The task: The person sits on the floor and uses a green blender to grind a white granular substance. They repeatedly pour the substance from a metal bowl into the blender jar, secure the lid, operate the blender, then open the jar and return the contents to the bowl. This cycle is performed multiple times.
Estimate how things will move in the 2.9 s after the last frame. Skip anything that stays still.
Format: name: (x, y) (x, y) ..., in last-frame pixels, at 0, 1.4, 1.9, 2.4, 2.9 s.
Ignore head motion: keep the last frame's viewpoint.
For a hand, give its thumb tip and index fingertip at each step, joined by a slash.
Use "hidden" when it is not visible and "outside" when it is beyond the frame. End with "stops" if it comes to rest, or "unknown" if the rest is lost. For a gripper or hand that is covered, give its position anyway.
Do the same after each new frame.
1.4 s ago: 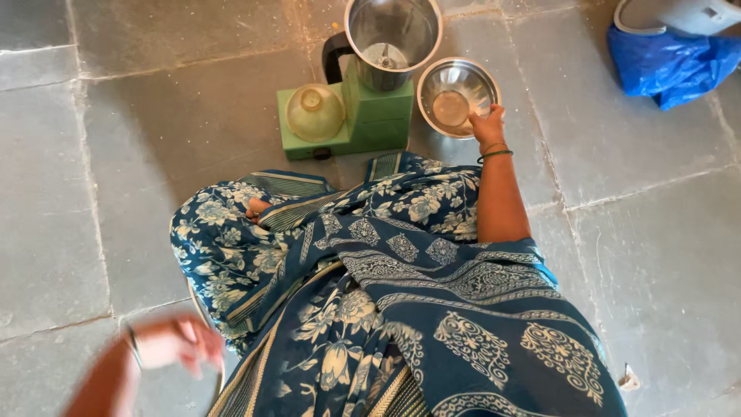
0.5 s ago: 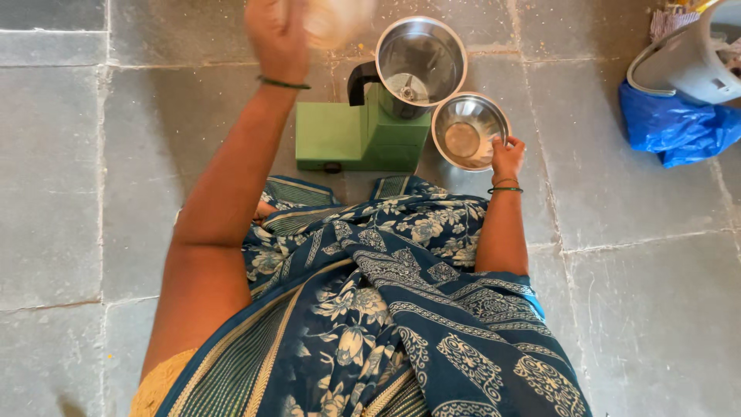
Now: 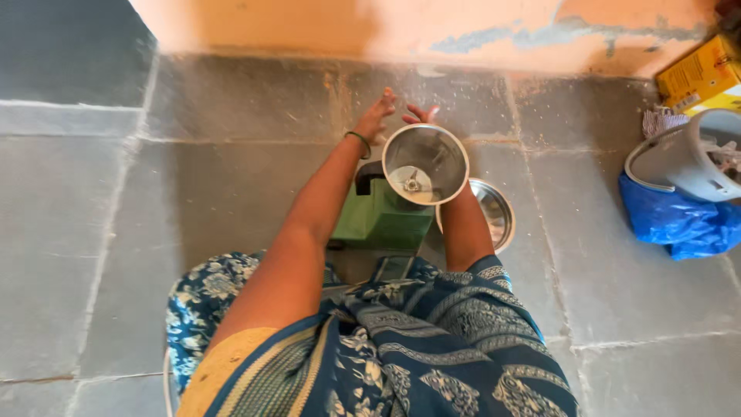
translucent domed blender lid: hidden (412, 83) (415, 66) stops
left hand: (389, 93)/(395, 96) (309, 242)/(296, 241) (347, 175)/(328, 179) (343, 170)/(329, 179) (345, 175)/(328, 180)
right hand: (435, 97)/(406, 99) (440, 69)/(460, 31) (423, 35)/(440, 16) stops

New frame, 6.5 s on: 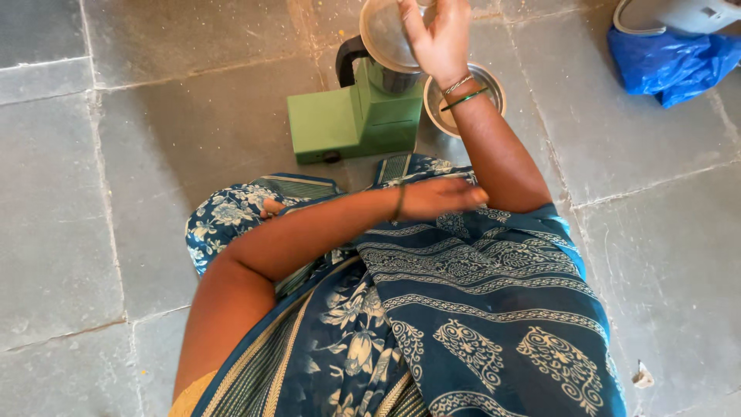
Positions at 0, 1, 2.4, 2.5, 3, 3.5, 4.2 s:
left hand: (474, 201)/(476, 196) outside/(565, 395) (263, 401)/(281, 386) (262, 393)/(281, 377) (276, 330)/(296, 289) (307, 298)/(295, 271) (303, 216)/(297, 208)

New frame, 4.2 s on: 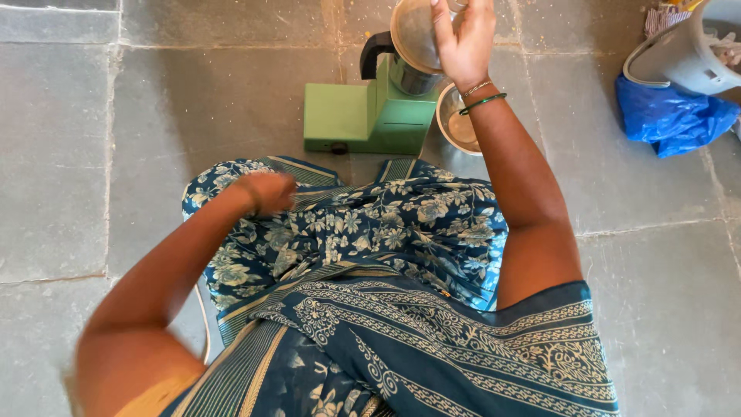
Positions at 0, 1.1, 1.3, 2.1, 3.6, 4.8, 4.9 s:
left hand: (294, 208)/(289, 200) (347, 150)/(328, 159) (346, 150)/(328, 162) (345, 148)/(328, 171) stops

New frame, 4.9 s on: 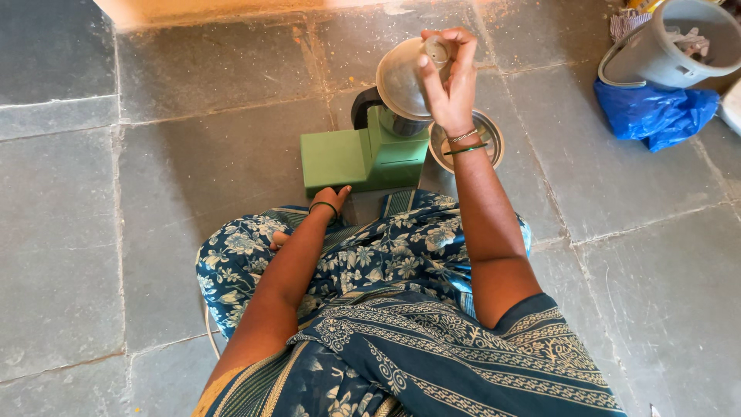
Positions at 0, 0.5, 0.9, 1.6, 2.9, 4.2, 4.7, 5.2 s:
translucent domed blender lid: (415, 78) (414, 77) (413, 77) (414, 75) (357, 117) (331, 152) stops
steel blender jar with black handle: (409, 101) (409, 101) (409, 101) (409, 101) (409, 101) (409, 83) (435, 89) (459, 101)
left hand: (350, 187)/(337, 209) (351, 186)/(337, 208) (351, 186)/(337, 210) (351, 185)/(337, 210) (354, 184)/(341, 192) (349, 190)/(333, 196) (346, 190)/(329, 199) (344, 192)/(327, 198)
right hand: (425, 58)/(445, 34) (455, 53)/(445, 34) (449, 56)/(445, 34) (448, 56)/(445, 32) (389, 130)/(403, 97) (394, 115)/(402, 112) (477, 86)/(466, 93) (503, 103)/(483, 106)

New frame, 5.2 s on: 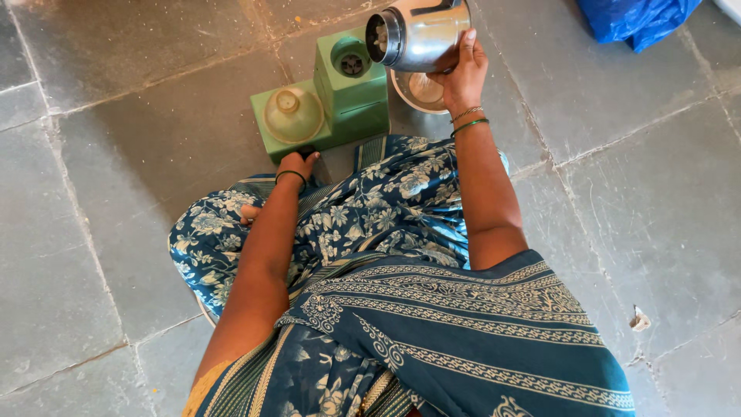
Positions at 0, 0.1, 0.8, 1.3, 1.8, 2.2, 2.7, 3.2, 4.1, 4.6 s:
steel blender jar with black handle: (421, 35) (425, 37) (444, 29) (364, 12) (352, 11) (355, 15) stops
steel bowl: (428, 76) (428, 76) (428, 76) (428, 76) (428, 76) (428, 76) (428, 76) (442, 69) outside outside
right hand: (474, 31)/(452, 37) (476, 37)/(454, 39) (492, 42)/(474, 43) (363, 39)/(370, 34) (377, 45)/(370, 38) (344, 57)/(348, 46) (463, 64)/(492, 67) (457, 91)/(458, 92) (499, 27)/(500, 22) outside

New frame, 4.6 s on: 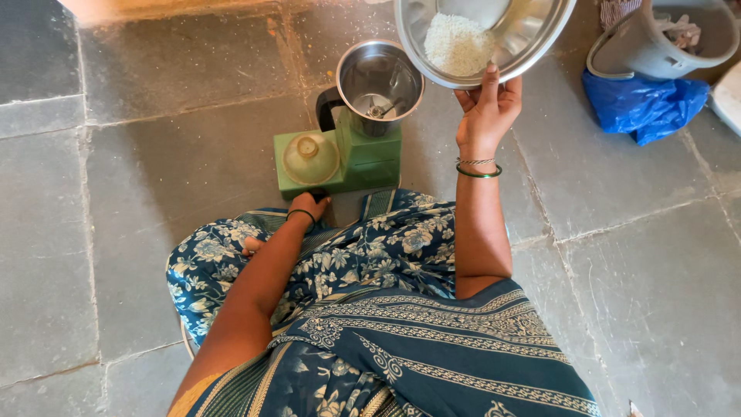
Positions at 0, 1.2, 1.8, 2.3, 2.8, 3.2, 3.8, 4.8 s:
translucent domed blender lid: (310, 158) (310, 158) (310, 158) (310, 158) (310, 158) (310, 158) (259, 156) (378, 76)
steel bowl: (484, 21) (376, 67) (495, 95) (436, 134) (430, 142) stops
right hand: (494, 67)/(491, 61) (445, 87)/(471, 68) (490, 119)/(525, 113) (454, 154)/(464, 150) (457, 156)/(481, 152) (363, 177)/(367, 170) (274, 164)/(266, 146) (380, 55)/(377, 37)

